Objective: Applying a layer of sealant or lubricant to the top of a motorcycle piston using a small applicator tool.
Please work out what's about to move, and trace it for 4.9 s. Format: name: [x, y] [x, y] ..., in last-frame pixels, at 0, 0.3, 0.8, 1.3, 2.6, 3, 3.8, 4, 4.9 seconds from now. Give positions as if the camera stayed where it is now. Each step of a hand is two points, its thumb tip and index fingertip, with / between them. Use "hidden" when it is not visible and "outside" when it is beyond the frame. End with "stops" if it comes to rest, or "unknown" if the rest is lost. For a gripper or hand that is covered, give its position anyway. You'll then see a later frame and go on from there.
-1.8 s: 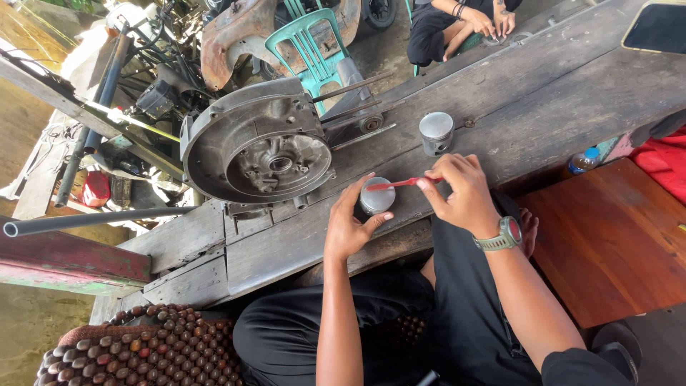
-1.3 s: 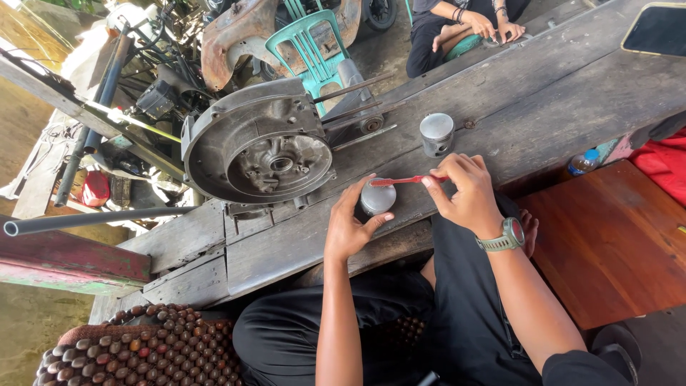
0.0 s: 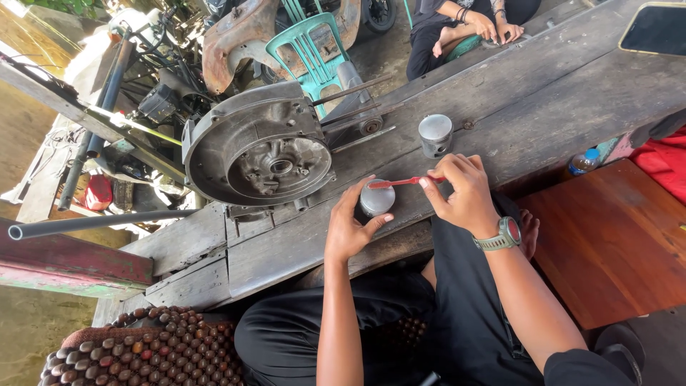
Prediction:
red toothbrush: [408, 181] [406, 184] [408, 180] [407, 182] [400, 193] [402, 185] [403, 184] [401, 183] [398, 197]
right hand: [424, 178]/[431, 181] [420, 181]/[427, 182] [425, 178]/[432, 180] [423, 179]/[430, 181] [415, 188]/[417, 190] [419, 183]/[420, 185] [415, 186]/[416, 186] [418, 183]/[418, 182] [413, 191]/[414, 190]

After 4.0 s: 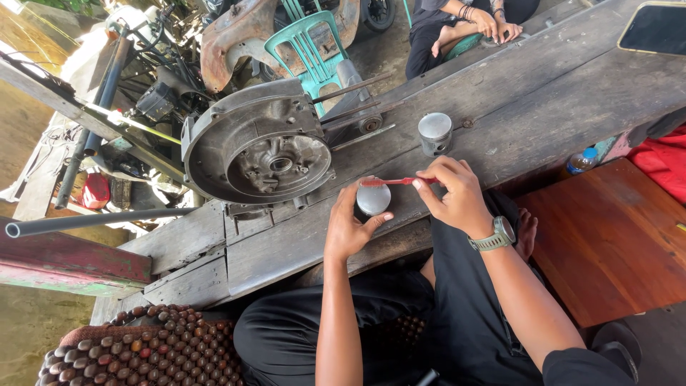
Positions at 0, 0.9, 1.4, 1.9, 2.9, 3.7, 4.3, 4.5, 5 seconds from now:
red toothbrush: [401, 181] [398, 195] [400, 187] stops

